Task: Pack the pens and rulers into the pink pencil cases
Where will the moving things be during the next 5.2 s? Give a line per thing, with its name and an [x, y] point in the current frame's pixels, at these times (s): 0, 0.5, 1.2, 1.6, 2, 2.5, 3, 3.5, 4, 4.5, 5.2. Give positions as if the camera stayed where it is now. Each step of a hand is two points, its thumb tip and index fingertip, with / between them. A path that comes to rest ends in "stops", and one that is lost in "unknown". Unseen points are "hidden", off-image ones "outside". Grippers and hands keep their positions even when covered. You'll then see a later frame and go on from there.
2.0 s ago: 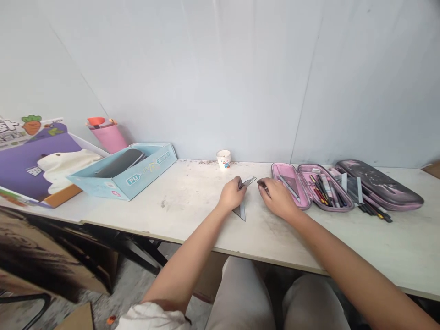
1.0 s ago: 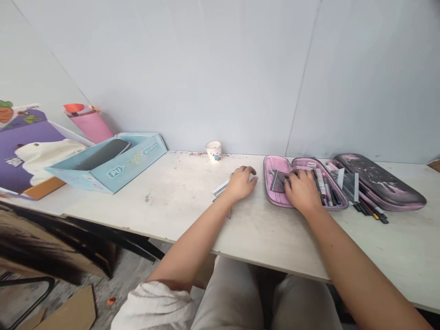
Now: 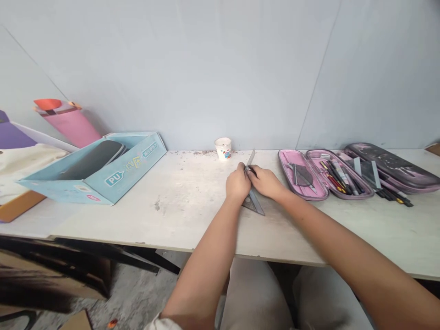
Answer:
pink pencil case with embossed rabbit: [324, 174] [324, 174] [324, 174] [324, 174] [324, 174] [324, 174] [318, 171] [283, 188] [288, 186] [296, 179] [276, 167]
straight gray ruler: [250, 163] [288, 151] [312, 165] [311, 171] [332, 193] [332, 193] [332, 193] [332, 193] hidden hidden hidden
gray triangular set square: [253, 204] [253, 204] [253, 204] [260, 199] [256, 207] [299, 165] [304, 169] [300, 203] hidden hidden hidden
left hand: [245, 173]/[246, 170] [289, 189]/[287, 160] [306, 203]/[307, 182] [262, 181]/[262, 172] [249, 188]/[247, 184] [284, 172]/[284, 159] [282, 179]/[286, 172] [297, 220]/[289, 207] [318, 216]/[299, 192] [332, 178]/[308, 164] [295, 145]/[276, 153]
right hand: [249, 172]/[247, 170] [288, 167]/[280, 158] [306, 175]/[299, 171] [303, 180]/[297, 177] [254, 215]/[256, 201] [301, 169]/[298, 163] [303, 168]/[305, 158] [315, 165]/[317, 159] [319, 164]/[312, 169] [353, 161]/[330, 164] [300, 187]/[300, 179]

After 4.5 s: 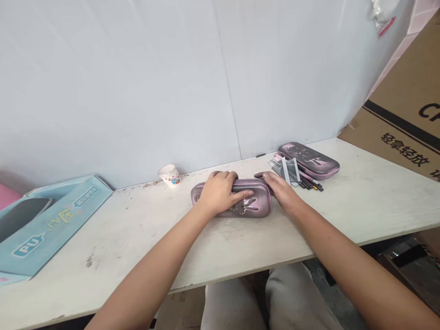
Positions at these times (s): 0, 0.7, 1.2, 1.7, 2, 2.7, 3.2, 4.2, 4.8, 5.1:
pink pencil case with embossed rabbit: [232, 198] [214, 191] [210, 194] [231, 194] [230, 196] [230, 198] [224, 198] [274, 166] [289, 159] [301, 156]
left hand: [252, 192]/[238, 182] [214, 171]/[208, 179] [212, 177]/[204, 181] [252, 186]/[236, 181] [253, 189]/[239, 183] [241, 186]/[241, 186] [186, 192]/[197, 183] [264, 127]/[269, 126] [256, 138]/[266, 139] [292, 174]/[276, 156]
right hand: [263, 175]/[254, 178] [235, 205]/[239, 195] [245, 196]/[249, 198] [276, 175]/[277, 177] [246, 176]/[252, 180] [247, 180]/[245, 180] [243, 180]/[242, 180] [273, 171]/[281, 150] [302, 167]/[310, 153] [315, 167]/[319, 156]

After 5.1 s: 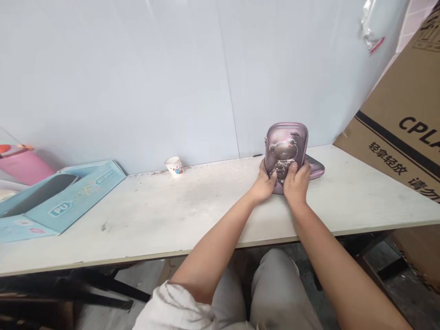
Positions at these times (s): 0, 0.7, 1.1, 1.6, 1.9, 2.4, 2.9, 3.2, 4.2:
pink pencil case with embossed rabbit: [285, 157] [176, 205] [133, 209] [133, 202] stops
pink pencil case with embossed cartoon lid: [313, 167] [313, 167] [313, 167] [313, 167] [297, 164] [288, 163] [260, 168] [234, 172] [218, 152]
bunch of pens and gray rulers: [290, 176] [290, 176] [290, 176] [290, 176] [283, 174] [276, 174] [242, 179] [218, 183] [213, 185]
left hand: [275, 171]/[264, 155] [163, 206]/[168, 197] [124, 220]/[129, 205] [193, 189]/[197, 181] [269, 180]/[266, 168] [296, 183]/[277, 160] [257, 189]/[246, 167] [228, 190]/[221, 171] [210, 169]/[201, 159]
right hand: [294, 166]/[300, 157] [179, 202]/[189, 203] [137, 213]/[144, 208] [227, 172]/[227, 171] [300, 150]/[302, 147] [292, 155]/[293, 153] [260, 164]/[264, 160] [233, 170]/[238, 164] [218, 177]/[221, 160]

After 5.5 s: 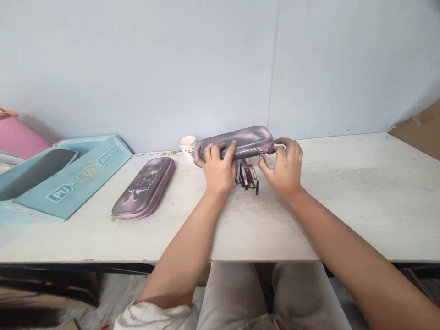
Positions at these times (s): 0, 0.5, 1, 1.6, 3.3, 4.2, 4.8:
pink pencil case with embossed cartoon lid: [235, 146] [235, 147] [235, 148] [237, 147] [231, 132] [235, 137] [254, 142]
left hand: [232, 158]/[236, 143] [234, 159]/[238, 144] [234, 160]/[241, 146] [231, 158]/[237, 143] [234, 149]/[226, 145] [233, 146]/[225, 145] [233, 150]/[229, 142]
right hand: [264, 157]/[268, 154] [264, 157]/[269, 157] [271, 159]/[269, 158] [281, 149]/[280, 151] [278, 157]/[277, 157] [278, 144]/[275, 149] [295, 145]/[292, 146]

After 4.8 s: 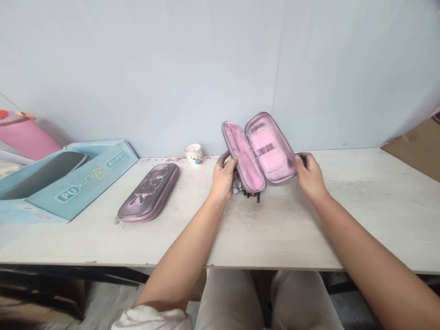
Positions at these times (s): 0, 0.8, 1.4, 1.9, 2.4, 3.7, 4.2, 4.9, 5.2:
pink pencil case with embossed cartoon lid: [258, 152] [317, 175] [324, 176] [328, 180] stops
pale pink highlighter: hidden [246, 164] [246, 164] [246, 164] [243, 165] [251, 179] [231, 181] [240, 189] [243, 187]
slim black pen: hidden hidden hidden hidden hidden hidden [252, 187] [254, 187] [261, 170]
left hand: [239, 159]/[234, 151] [310, 182]/[302, 166] [308, 184]/[305, 173] [243, 182]/[243, 173] [235, 178]/[238, 162] [252, 170]/[255, 182] [225, 160]/[234, 169] [235, 171]/[241, 177] unknown
right hand: [296, 157]/[293, 157] [346, 183]/[341, 171] [333, 192]/[325, 182] [268, 175]/[267, 177] [246, 163]/[252, 161] [251, 171]/[244, 167] [265, 172]/[265, 170] [254, 194]/[258, 188] [272, 174]/[270, 172]

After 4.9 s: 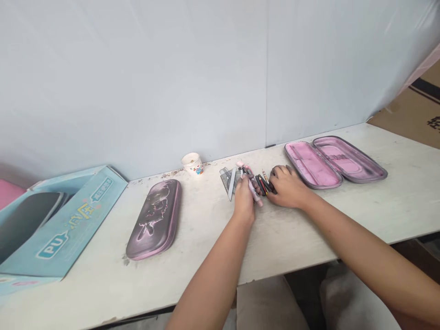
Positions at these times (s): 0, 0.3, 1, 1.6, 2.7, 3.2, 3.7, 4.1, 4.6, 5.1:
pale pink highlighter: [253, 190] [255, 187] [261, 180] [268, 176] [259, 177] [267, 178] [262, 177] [255, 173] [252, 182] [255, 181]
slim black pen: [267, 184] [273, 165] [283, 171] hidden hidden hidden hidden hidden hidden hidden
right hand: [269, 191]/[270, 184] [285, 167]/[282, 165] [299, 174]/[296, 170] [275, 170]/[284, 181] [270, 163]/[265, 159] [276, 173]/[273, 170] [277, 181]/[263, 170] [277, 175]/[268, 175] [279, 172]/[267, 185] [280, 171]/[271, 187]

